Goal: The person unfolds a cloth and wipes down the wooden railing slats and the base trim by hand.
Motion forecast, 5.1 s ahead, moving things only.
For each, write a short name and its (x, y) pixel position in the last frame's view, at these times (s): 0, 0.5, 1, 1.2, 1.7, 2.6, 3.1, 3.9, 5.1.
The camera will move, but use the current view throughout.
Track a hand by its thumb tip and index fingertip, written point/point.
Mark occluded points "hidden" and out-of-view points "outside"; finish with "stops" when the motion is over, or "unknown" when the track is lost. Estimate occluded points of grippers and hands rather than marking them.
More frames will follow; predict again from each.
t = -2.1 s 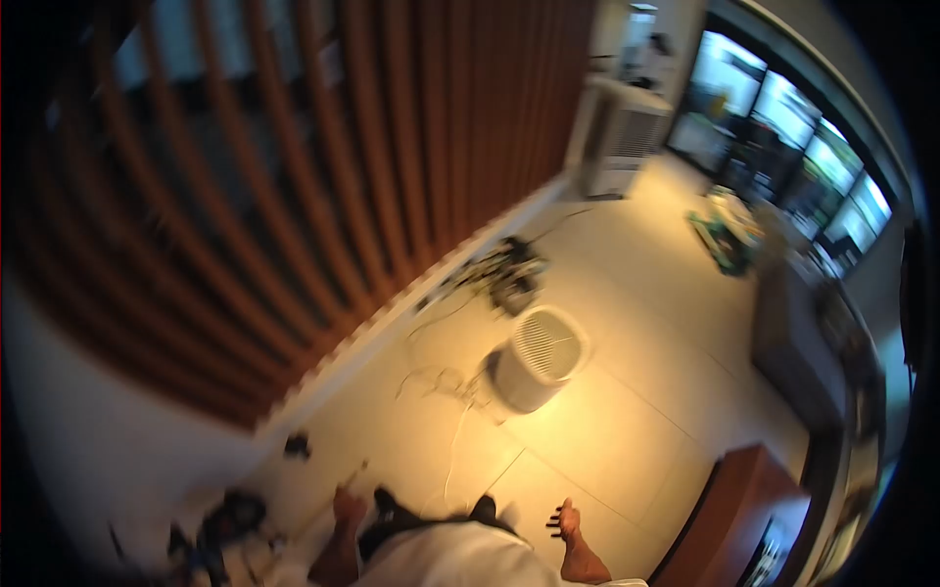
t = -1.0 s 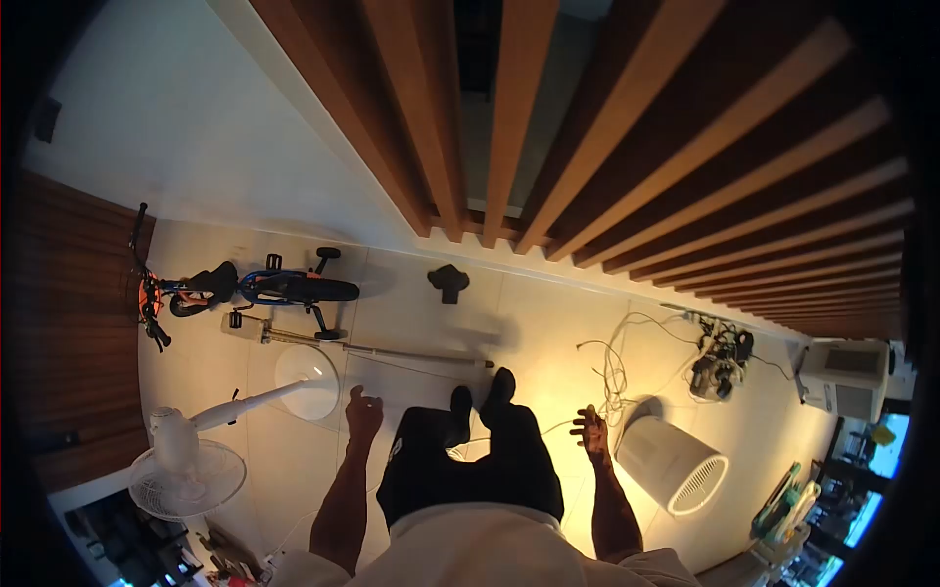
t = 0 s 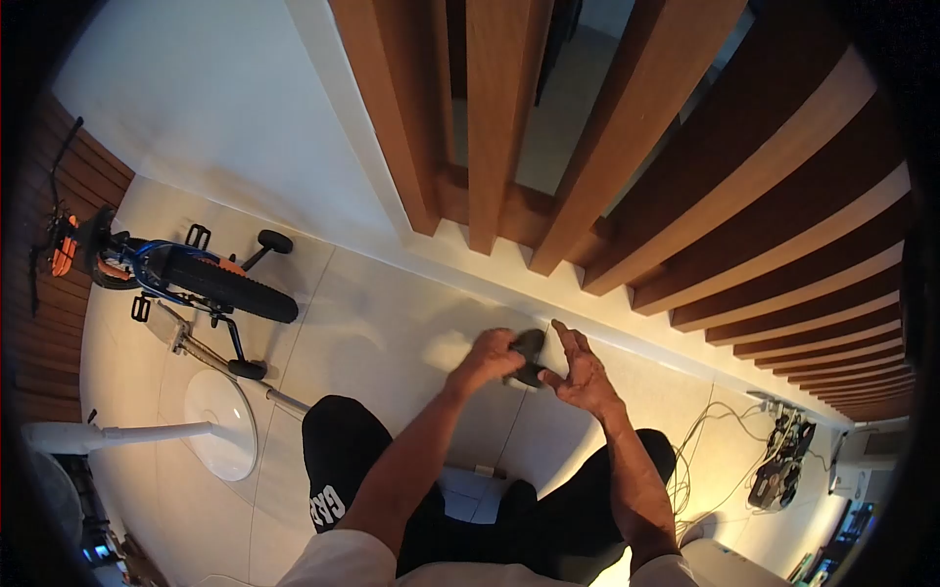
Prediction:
dark gray cloth: (529, 355) (513, 351) (506, 344) (512, 362) (502, 352) (495, 309) (459, 181) (465, 174) (459, 180)
left hand: (513, 359)/(508, 351) (478, 328)/(467, 330) (477, 343)/(461, 335) (455, 373)/(451, 353) (472, 336)/(472, 308) (490, 338)/(479, 314) (449, 201)/(443, 184) (461, 201)/(460, 170) (462, 208)/(456, 168)
right hand: (547, 372)/(557, 333) (558, 363)/(551, 336) (559, 354)/(555, 348) (571, 356)/(564, 355) (552, 339)/(551, 325) (505, 325)/(497, 317) (607, 98)/(595, 77) (455, 127)/(446, 113) (475, 200)/(476, 183)

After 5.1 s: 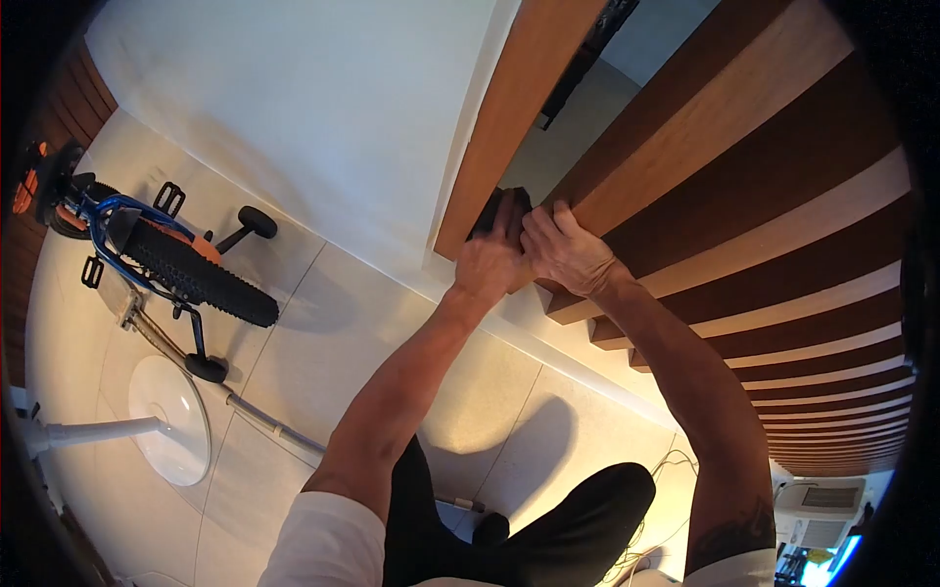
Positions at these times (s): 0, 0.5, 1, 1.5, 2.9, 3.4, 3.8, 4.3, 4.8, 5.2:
dark gray cloth: (504, 210) (506, 211) (511, 201) (510, 204) (502, 215) (501, 213) (484, 229) (537, 365) (560, 343) (550, 350)
left hand: (509, 245)/(518, 202) (507, 256)/(517, 207) (522, 235)/(524, 190) (513, 241)/(519, 205) (518, 247)/(523, 213) (519, 241)/(526, 207) (507, 261)/(516, 226) (502, 338)/(505, 324) (513, 328)/(520, 339) (550, 357)/(550, 352)
right hand: (540, 246)/(545, 229) (537, 247)/(544, 229) (538, 248)/(542, 231) (536, 245)/(542, 227) (546, 310)/(524, 233) (541, 308)/(526, 227) (533, 310)/(537, 238) (587, 341)/(581, 350) (599, 338)/(595, 345) (572, 354)/(570, 346)

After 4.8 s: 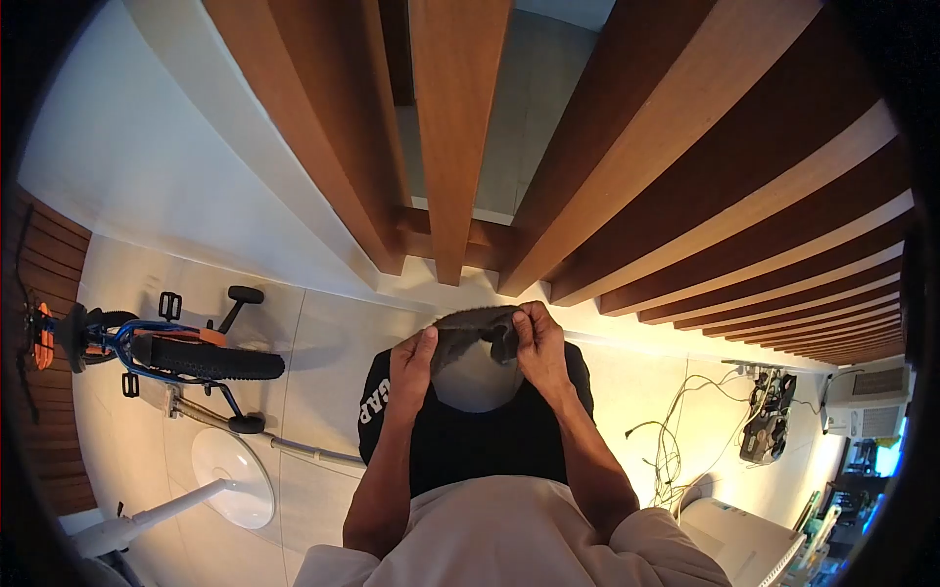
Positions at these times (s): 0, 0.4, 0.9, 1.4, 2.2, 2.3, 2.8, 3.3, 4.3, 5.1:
dark gray cloth: (479, 329) (474, 336) (503, 220) (495, 233) (497, 236) (499, 238) (500, 246) (506, 233) (486, 347) (505, 372)
left hand: (431, 329)/(444, 335) (477, 342)/(478, 337) (506, 264)/(504, 235) (495, 285)/(490, 267) (501, 266)/(500, 235) (502, 263)/(501, 234) (499, 268)/(498, 241) (510, 255)/(512, 224) (488, 357)/(487, 315) (504, 333)/(512, 326)
right hand: (514, 314)/(516, 320) (492, 335)/(490, 328) (508, 348)/(501, 310) (499, 342)/(502, 313) (535, 256)/(519, 230) (533, 261)/(524, 234) (536, 267)/(533, 239) (538, 267)/(532, 238) (504, 332)/(503, 314) (541, 348)/(551, 325)

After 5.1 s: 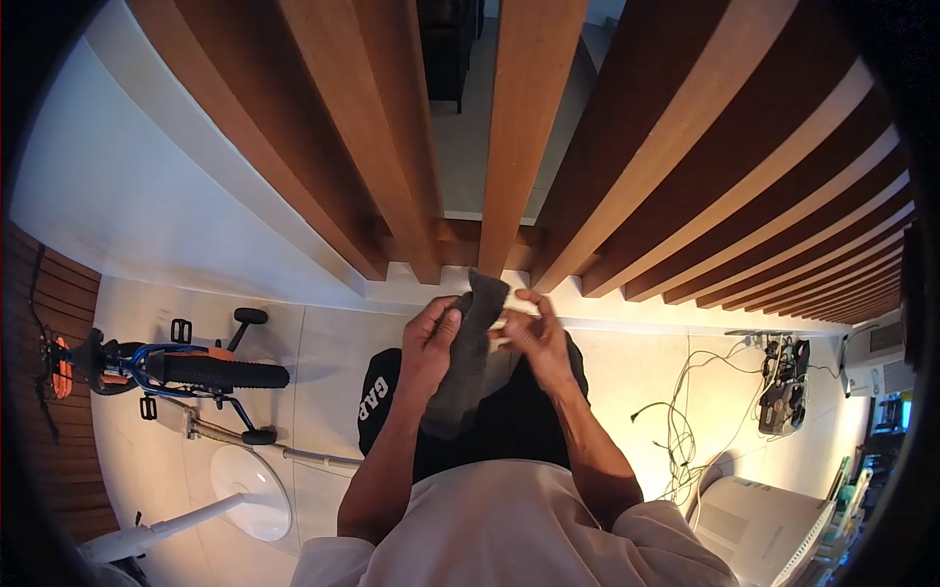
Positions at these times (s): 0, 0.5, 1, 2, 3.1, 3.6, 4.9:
dark gray cloth: (467, 349) (455, 317) (459, 323) (518, 318) (521, 229) (528, 236) (529, 235)
left hand: (461, 312)/(470, 305) (412, 289)/(419, 279) (416, 330)/(416, 315) (505, 350)/(513, 317) (510, 247)/(491, 245) (516, 237)/(493, 238) (516, 235)/(499, 239)
right hand: (501, 324)/(510, 302) (518, 323)/(512, 327) (524, 339)/(518, 320) (520, 328)/(519, 308) (506, 256)/(521, 230) (513, 264)/(523, 242) (509, 267)/(513, 233)

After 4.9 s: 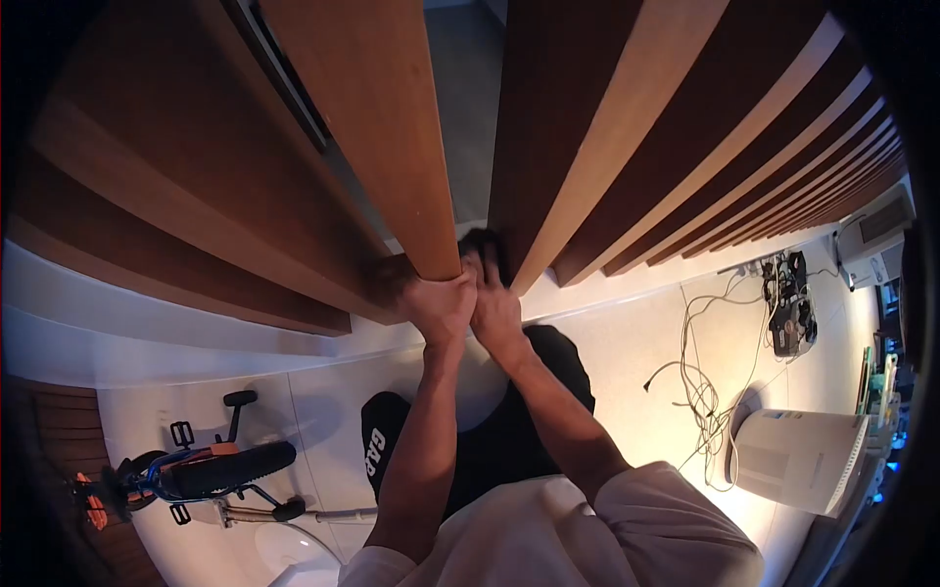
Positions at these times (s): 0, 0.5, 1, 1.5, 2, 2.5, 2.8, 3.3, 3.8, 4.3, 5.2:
dark gray cloth: (482, 248) (496, 306) (551, 356) (575, 279) (552, 228) (548, 226) (547, 222) (551, 232) (548, 222) (554, 232) (562, 345)
left hand: (464, 261)/(447, 270) (466, 266)/(446, 274) (528, 344)/(525, 326) (562, 269)/(540, 253) (553, 245)/(531, 249) (548, 248)/(530, 254) (552, 250)/(535, 255) (553, 247)/(536, 252) (549, 251)/(534, 259) (549, 251)/(531, 257) (485, 343)/(481, 330)
right hand: (470, 289)/(463, 251) (499, 328)/(502, 295) (563, 345)/(549, 349) (568, 299)/(581, 270) (538, 261)/(542, 227) (538, 264)/(536, 237) (538, 256)/(543, 224) (534, 266)/(535, 231) (535, 264)/(536, 229) (539, 275)/(538, 238) (629, 327)/(599, 328)

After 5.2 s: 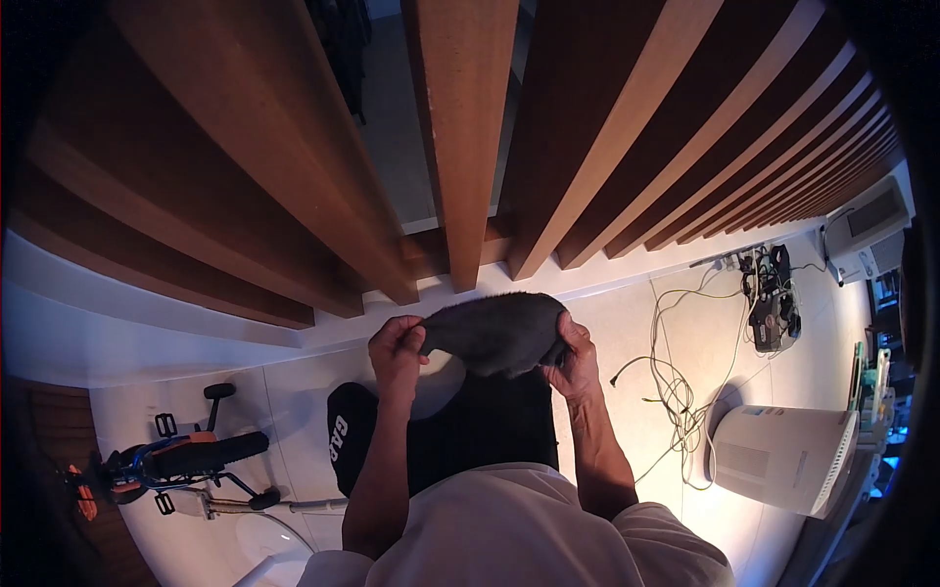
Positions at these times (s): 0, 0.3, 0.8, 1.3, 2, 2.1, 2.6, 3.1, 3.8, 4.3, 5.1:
dark gray cloth: (495, 332) (478, 366) (438, 393) (313, 371) (285, 275) (290, 280) (295, 275) (300, 273) (299, 279) (295, 313) (326, 303)
left hand: (422, 330)/(419, 318) (425, 345)/(424, 331) (441, 412)/(445, 405) (316, 368)/(304, 354) (305, 301)/(295, 281) (311, 311)/(304, 294) (305, 298)/(298, 273) (308, 291)/(295, 266) (310, 298)/(298, 277) (310, 333)/(300, 311) (341, 327)/(330, 302)
right hand: (561, 314)/(531, 315) (507, 349)/(483, 349) (451, 353)/(441, 356) (369, 360)/(365, 343) (257, 294)/(246, 281) (266, 287)/(250, 274) (299, 298)/(285, 286) (302, 300)/(294, 286) (308, 302)/(299, 287) (306, 298)/(296, 286) (301, 303)/(291, 291)

